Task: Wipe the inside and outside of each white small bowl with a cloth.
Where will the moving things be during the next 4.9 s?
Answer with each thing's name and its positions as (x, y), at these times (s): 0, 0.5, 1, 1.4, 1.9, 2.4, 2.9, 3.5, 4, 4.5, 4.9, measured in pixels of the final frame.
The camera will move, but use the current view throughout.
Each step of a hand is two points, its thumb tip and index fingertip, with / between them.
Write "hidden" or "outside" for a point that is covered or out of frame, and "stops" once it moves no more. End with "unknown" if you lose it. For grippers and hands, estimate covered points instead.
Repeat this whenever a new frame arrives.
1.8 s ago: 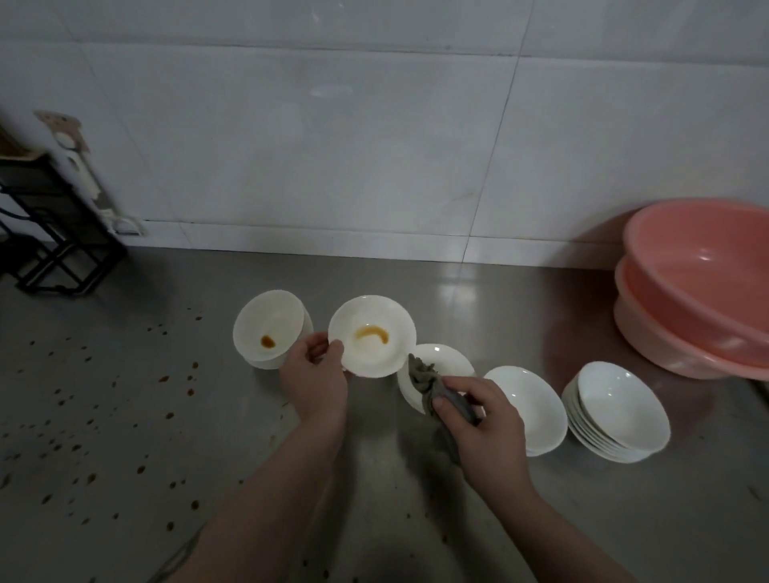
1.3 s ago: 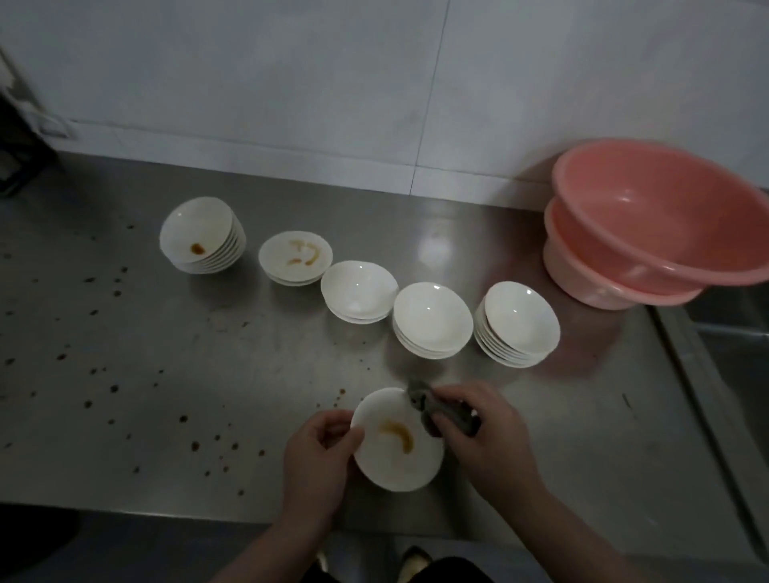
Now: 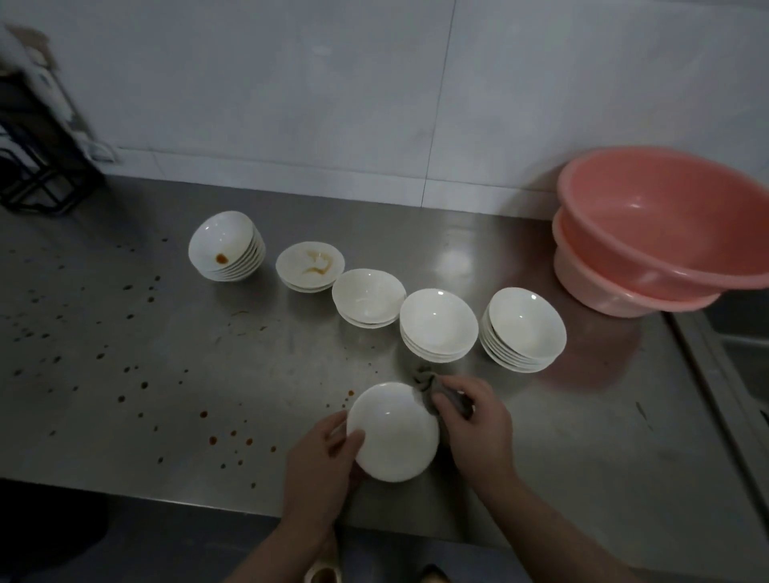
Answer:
grey-green cloth: (440, 392) (459, 383) (407, 331) (347, 326) (395, 305) (395, 338) (417, 323) (388, 319) (357, 293) (365, 300) (413, 355)
small white bowl: (392, 430) (387, 409) (365, 358) (342, 318) (353, 333) (356, 338) (372, 287) stops
small white bowl: (310, 264) (310, 264) (310, 264) (310, 264) (310, 264) (310, 264) (310, 264) (310, 264) (310, 264) (308, 256) (364, 388)
left hand: (363, 428)/(354, 409) (404, 429)/(409, 430) (338, 348)/(349, 338) (314, 319)/(339, 306) (317, 322)/(335, 312) (338, 330)/(348, 316) (365, 294)/(375, 296) (366, 325)/(378, 323) (292, 269)/(279, 272) (284, 264)/(278, 254) (329, 388)/(322, 382)
right hand: (436, 397)/(434, 383) (452, 386)/(458, 372) (401, 321)/(390, 317) (365, 350)/(350, 329) (384, 295)/(373, 287) (389, 315)/(380, 315) (415, 308)/(412, 293) (387, 309)/(382, 293) (351, 304)/(351, 285) (359, 304)/(360, 287) (407, 352)/(408, 327)

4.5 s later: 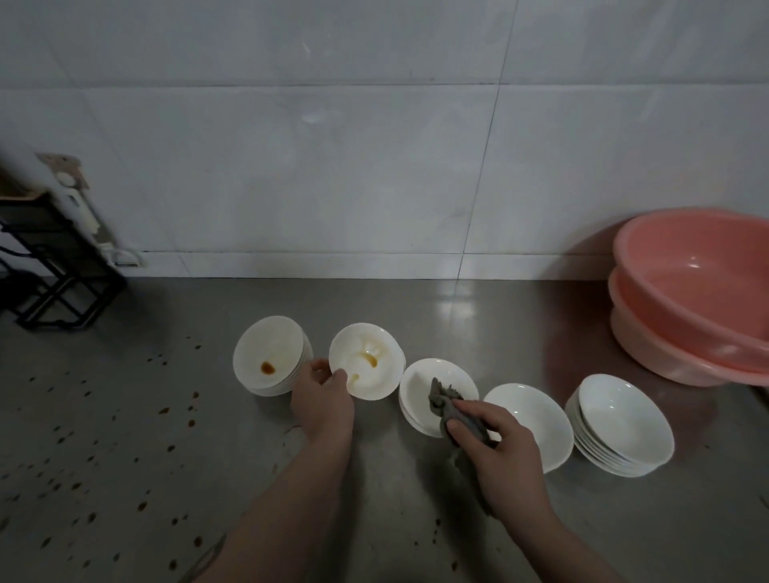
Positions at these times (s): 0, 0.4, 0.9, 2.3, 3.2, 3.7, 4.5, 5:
grey-green cloth: (457, 423) (536, 498) (522, 567) outside (573, 555) (571, 556) (484, 510) (539, 483)
small white bowl: (367, 361) (466, 527) outside (514, 565) (498, 566) (496, 540) (468, 492) (498, 524)
left hand: (343, 374)/(337, 364) (428, 536)/(418, 527) outside/(497, 581) (469, 556)/outside outside (463, 536)/(469, 517) (431, 488)/(454, 472) (464, 504)/(471, 483)
right hand: (448, 426)/(450, 409) (525, 491)/(524, 463) outside outside (557, 533)/(564, 521) (551, 502)/(540, 491) (512, 536)/(495, 503) (523, 468)/(517, 449)

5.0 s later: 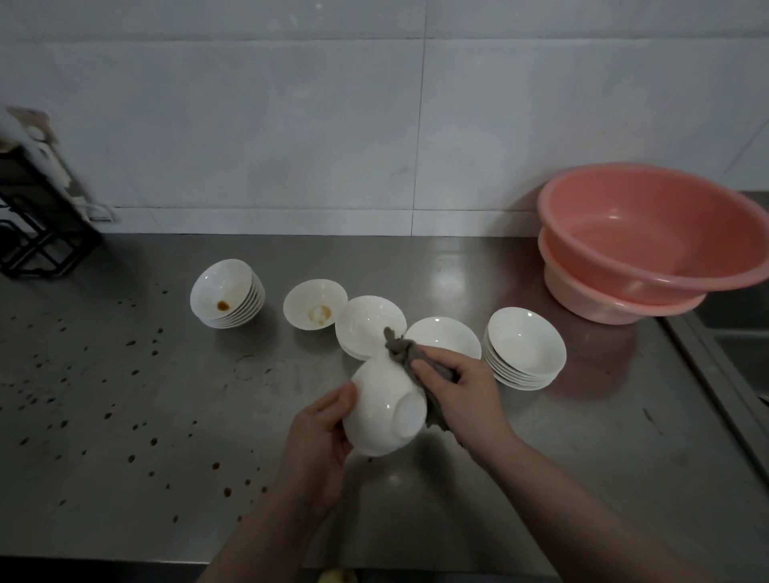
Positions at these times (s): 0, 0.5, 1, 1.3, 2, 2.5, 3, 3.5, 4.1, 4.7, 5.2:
grey-green cloth: (421, 373) (423, 402) (422, 404) (422, 378) (387, 358) (380, 370) (462, 436) (405, 471) (407, 489) (494, 445) (492, 447)
small white bowl: (384, 405) (380, 401) (374, 402) (362, 326) (383, 314) stops
small white bowl: (315, 304) (315, 304) (315, 304) (315, 304) (315, 304) (317, 306) (401, 453) (424, 474) (422, 478) (434, 476) (410, 444)
left hand: (353, 385)/(368, 376) (409, 437)/(417, 415) (340, 416)/(342, 400) (334, 337)/(336, 317) (354, 319)/(350, 308) (301, 327)/(304, 322) (369, 469)/(379, 469) (391, 480)/(406, 500) (385, 480)/(400, 496) (469, 532)/(453, 509) (361, 427)/(378, 425)
right hand: (411, 364)/(403, 345) (411, 398)/(411, 392) (405, 401)/(411, 391) (414, 359)/(415, 354) (379, 343)/(382, 336) (374, 355)/(376, 347) (446, 421)/(446, 401) (405, 474)/(401, 470) (418, 477)/(401, 461) (481, 438)/(489, 428) (482, 412)/(468, 404)

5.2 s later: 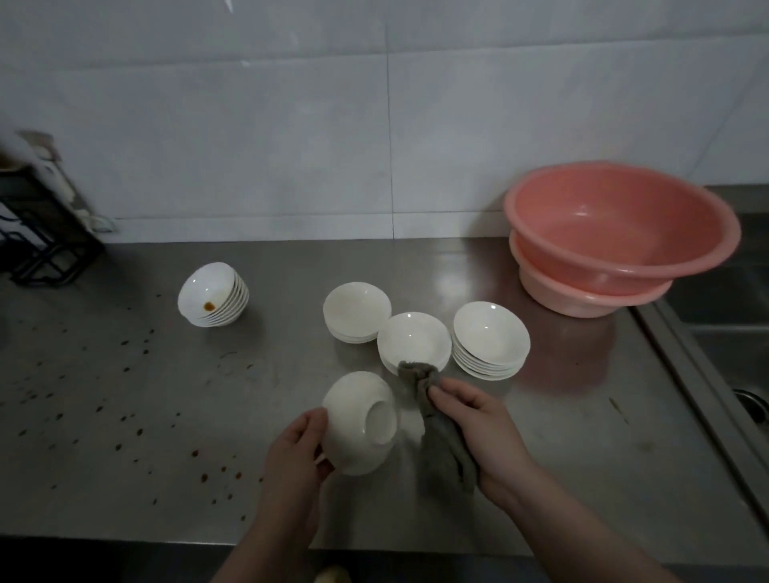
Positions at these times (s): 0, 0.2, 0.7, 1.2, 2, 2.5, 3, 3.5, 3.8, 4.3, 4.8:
grey-green cloth: (440, 427) (423, 421) (347, 362) (389, 362) (391, 395) (383, 363) (372, 350) (359, 351) (339, 339) (270, 326) (265, 329)
small white bowl: (359, 422) (361, 410) (342, 385) (336, 369) (349, 356) (341, 332) (353, 305) (370, 298) stops
left hand: (321, 410)/(337, 409) (321, 406)/(343, 403) (314, 369)/(341, 356) (295, 360)/(315, 351) (339, 370)/(350, 365) (310, 339)/(313, 334) (326, 308)/(325, 303) (345, 305)/(342, 299) (320, 305)/(314, 294) (190, 303)/(185, 305) (189, 298)/(175, 290)
right hand: (431, 393)/(419, 387) (408, 383)/(394, 376) (356, 379)/(343, 356) (377, 343)/(368, 326) (380, 381)/(380, 369) (375, 343)/(377, 334) (375, 333)/(367, 330) (364, 333)/(356, 330) (340, 323)/(333, 310) (267, 340)/(259, 314) (261, 343)/(255, 318)

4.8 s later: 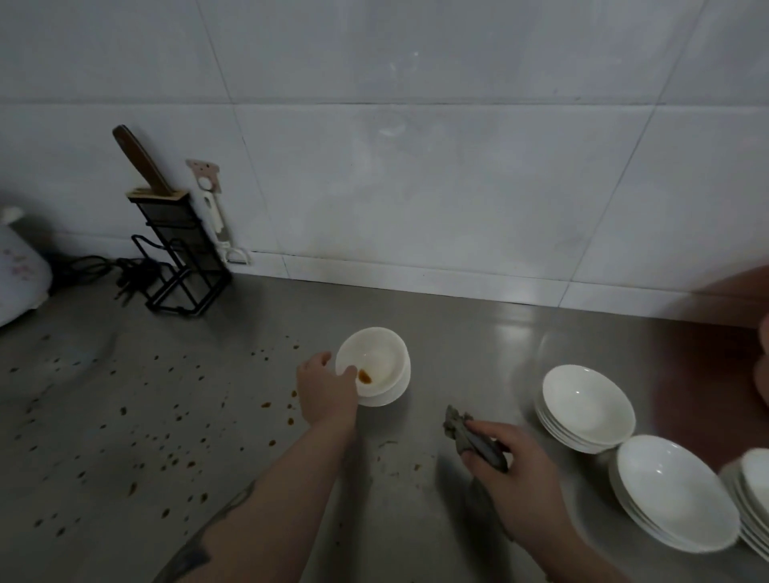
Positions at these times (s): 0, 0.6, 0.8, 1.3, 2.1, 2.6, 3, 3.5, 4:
grey-green cloth: (473, 445) (505, 456) (619, 518) outside outside outside outside outside (566, 511)
small white bowl: (370, 362) (369, 365) (460, 440) outside outside outside outside outside outside
left hand: (351, 369)/(332, 355) (341, 375)/(331, 355) (423, 444)/(413, 419) outside outside outside outside outside (504, 514)/(537, 516)
right hand: (463, 460)/(464, 430) (492, 466)/(496, 438) (597, 498)/(599, 459) outside outside outside outside outside (555, 515)/(542, 474)

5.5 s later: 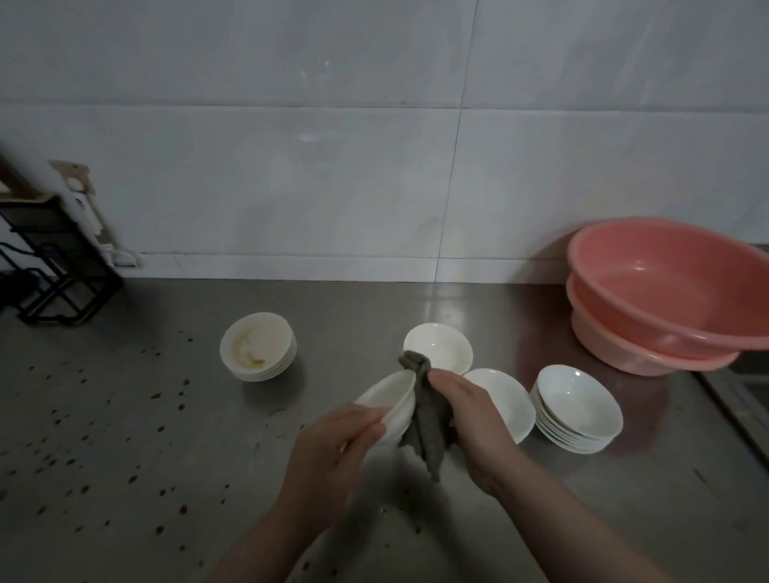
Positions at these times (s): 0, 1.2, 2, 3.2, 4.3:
grey-green cloth: (428, 411) (413, 414) (341, 399) (330, 494) (387, 449)
small white bowl: (387, 409) (371, 379) stops
small white bowl: (257, 343) (257, 343) (257, 341) (352, 489) (342, 493)
left hand: (385, 424)/(395, 410) (354, 397)/(344, 387) (231, 352)/(225, 356) (316, 499)/(335, 503) (331, 507)/(320, 485)
right hand: (426, 375)/(412, 379) (413, 385)/(406, 377) (336, 380)/(331, 376) (331, 504)/(318, 489) (389, 446)/(385, 427)

